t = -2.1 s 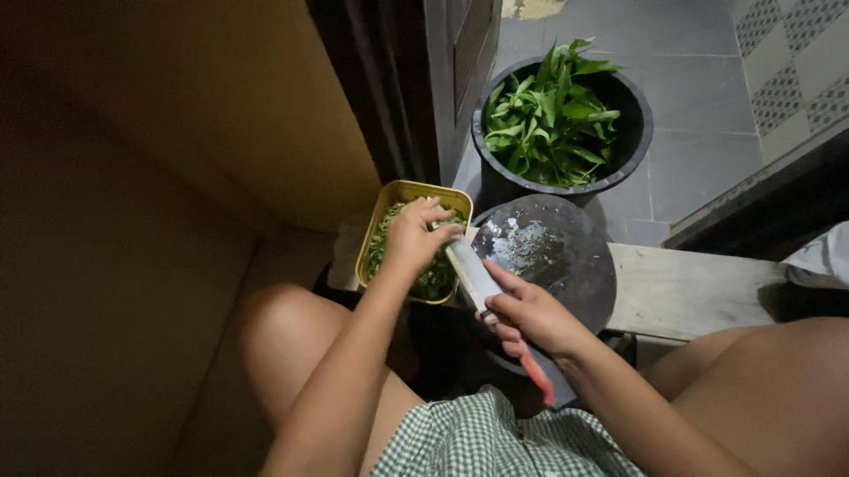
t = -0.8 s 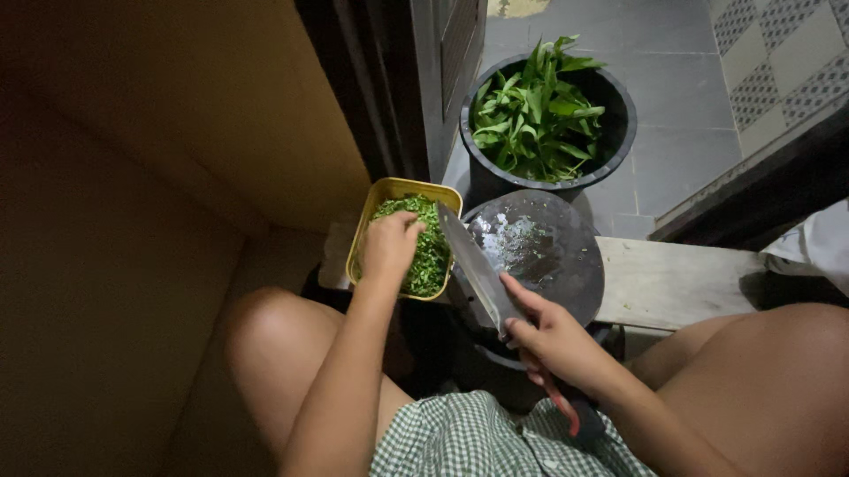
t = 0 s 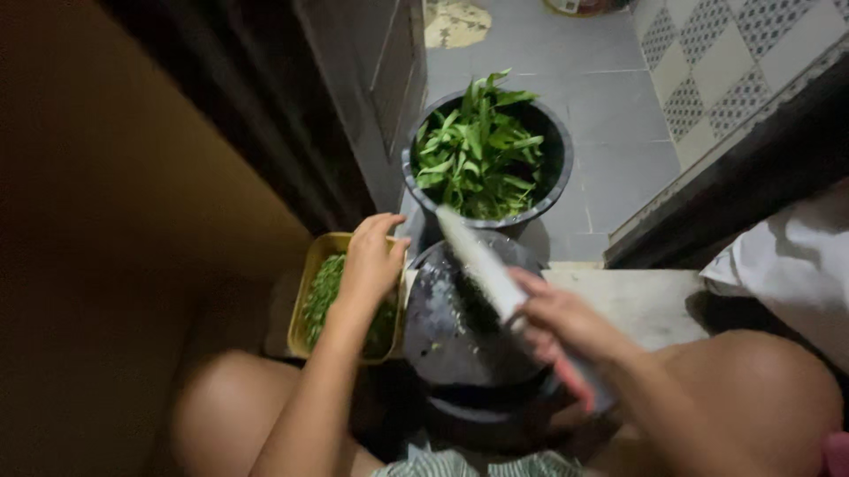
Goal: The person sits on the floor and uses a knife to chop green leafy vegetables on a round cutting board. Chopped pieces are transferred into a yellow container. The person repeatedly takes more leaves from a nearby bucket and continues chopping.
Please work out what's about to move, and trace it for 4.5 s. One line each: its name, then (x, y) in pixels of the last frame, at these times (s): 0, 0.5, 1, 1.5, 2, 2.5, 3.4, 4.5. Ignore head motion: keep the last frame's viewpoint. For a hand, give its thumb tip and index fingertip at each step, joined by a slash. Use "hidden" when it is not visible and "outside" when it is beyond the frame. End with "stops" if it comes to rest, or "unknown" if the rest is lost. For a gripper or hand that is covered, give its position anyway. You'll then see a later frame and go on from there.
kitchen knife with red and black handle: (515, 305) (587, 220) (596, 203) (598, 198) (597, 185) (602, 192) (594, 196) (572, 211)
bunch of long leafy green stems: hidden hidden hidden hidden (483, 162) (484, 133) (473, 143) (492, 118)
left hand: (405, 241)/(399, 219) (469, 211)/(479, 205) (486, 198)/(485, 198) (486, 204)/(483, 207) (500, 177)/(504, 181) (519, 156)/(520, 144) (494, 145)/(490, 125) (513, 109)/(496, 92)
right hand: (521, 309)/(499, 273) (587, 201)/(566, 204) (601, 192)/(580, 195) (600, 185)/(583, 183) (599, 170)/(585, 171) (602, 180)/(592, 169) (595, 194)/(581, 173) (576, 214)/(560, 187)

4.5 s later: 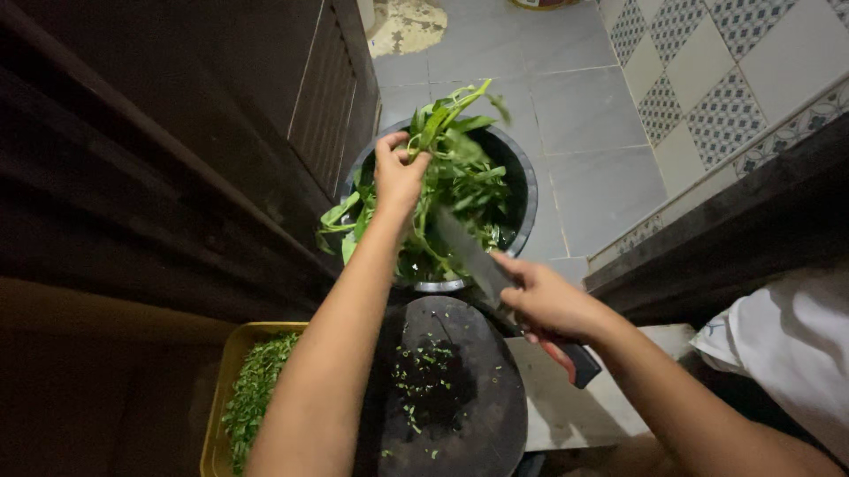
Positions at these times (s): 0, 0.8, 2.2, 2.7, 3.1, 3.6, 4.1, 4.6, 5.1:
kitchen knife with red and black handle: (504, 289) (549, 261) outside outside outside outside outside outside outside
bunch of long leafy green stems: (405, 166) (419, 160) (324, 375) (326, 391) stops
left hand: (427, 153)/(405, 133) (429, 165)/(458, 120) (421, 355)/(421, 341) (419, 378)/(398, 328) (413, 378)/(411, 375) (440, 398)/(444, 387) (434, 401)/(443, 386) (440, 401)/(441, 392) (442, 402)/(439, 400)
right hand: (507, 298)/(489, 253) (550, 270)/(545, 223) outside/(527, 462) outside/(507, 470) outside outside outside outside outside

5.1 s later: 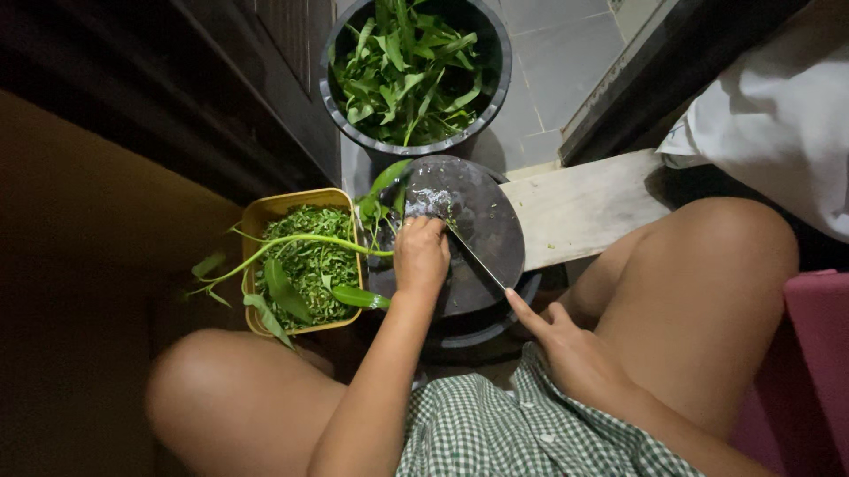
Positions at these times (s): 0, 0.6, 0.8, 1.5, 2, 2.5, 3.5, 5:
kitchen knife with red and black handle: (501, 285) (506, 287) (502, 285) (504, 288) (498, 277) (506, 287) (480, 265) (477, 268)
right hand: (549, 346)/(512, 289) (548, 345)/(517, 289) (554, 348)/(513, 290) (546, 352)/(516, 291) (535, 335)/(509, 281) (555, 350)/(516, 290) (529, 325)/(492, 273) (519, 326)/(488, 274)

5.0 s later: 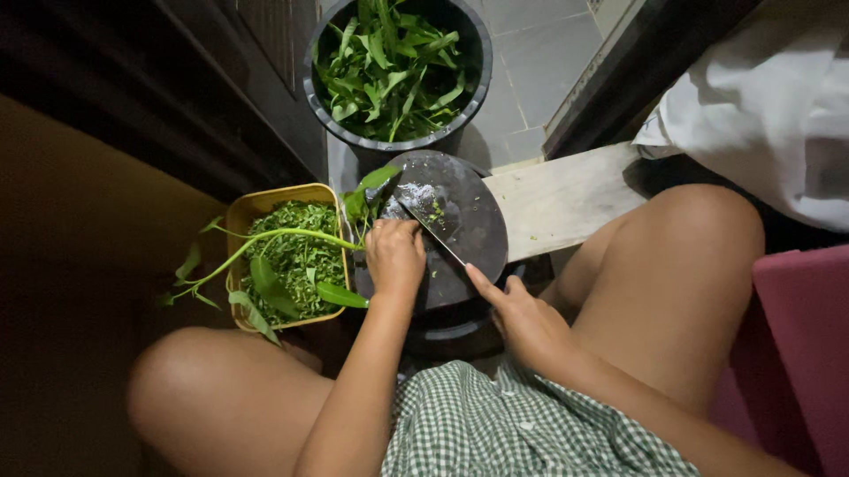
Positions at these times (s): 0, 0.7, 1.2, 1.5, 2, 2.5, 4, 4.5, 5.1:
kitchen knife with red and black handle: (460, 262) (470, 274) (485, 280) (466, 272) (490, 280) (477, 277) (474, 274) (466, 268) (465, 275)
right hand: (503, 318)/(471, 268) (523, 329)/(478, 276) (535, 341)/(499, 281) (518, 321)/(479, 271) (542, 342)/(501, 283) (536, 328)/(485, 277) (516, 330)/(485, 276) (505, 321)/(475, 269) (527, 330)/(477, 279)

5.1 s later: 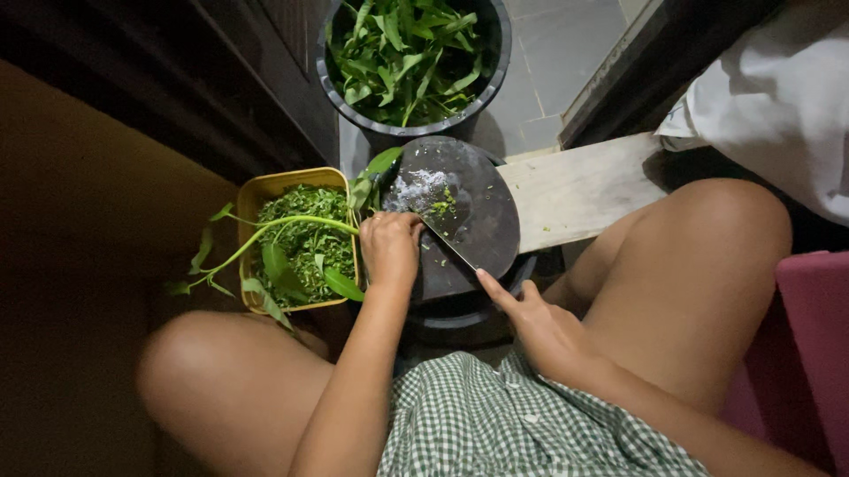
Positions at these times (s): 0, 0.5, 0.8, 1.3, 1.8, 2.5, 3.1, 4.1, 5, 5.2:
kitchen knife with red and black handle: (472, 268) (488, 262) (493, 270) (477, 276) (484, 271) (485, 275) (482, 271) (471, 272) stops
left hand: (418, 227)/(415, 221) (433, 223)/(423, 225) (426, 226)/(420, 222) (424, 225)/(420, 221) (423, 222)/(420, 220) (419, 221)/(420, 220) (420, 224)/(418, 221) (420, 226)/(417, 224) (416, 224)/(413, 225) (399, 214)/(408, 203)
right hand: (533, 324)/(484, 272) (525, 315)/(500, 260) (533, 335)/(502, 274) (541, 341)/(491, 279) (529, 336)/(498, 275) (536, 337)/(496, 279) (528, 334)/(495, 275) (519, 334)/(481, 278) (501, 317)/(476, 262) (501, 313)/(480, 256)

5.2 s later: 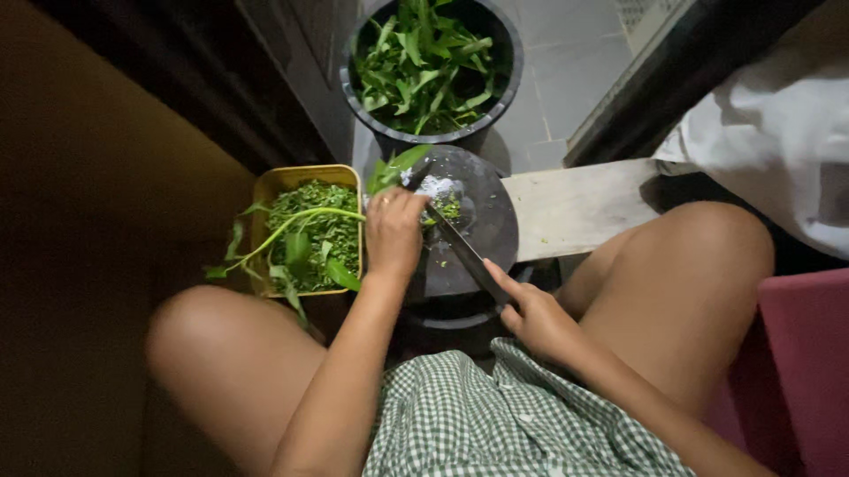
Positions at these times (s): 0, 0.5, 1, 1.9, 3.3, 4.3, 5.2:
kitchen knife with red and black handle: (482, 270) (481, 266) (480, 259) (489, 255) (497, 260) (493, 270) (478, 263)
left hand: (415, 208)/(424, 199) (423, 233)/(420, 210) (422, 225)/(422, 221) (427, 224)/(429, 220) (432, 222)/(433, 216) (430, 218)/(427, 214) (428, 219)/(425, 213)
right hand: (506, 313)/(489, 256) (508, 311)/(488, 256) (508, 317)/(489, 258) (511, 310)/(494, 250) (534, 322)/(507, 261) (539, 335)/(500, 275) (521, 326)/(490, 266)

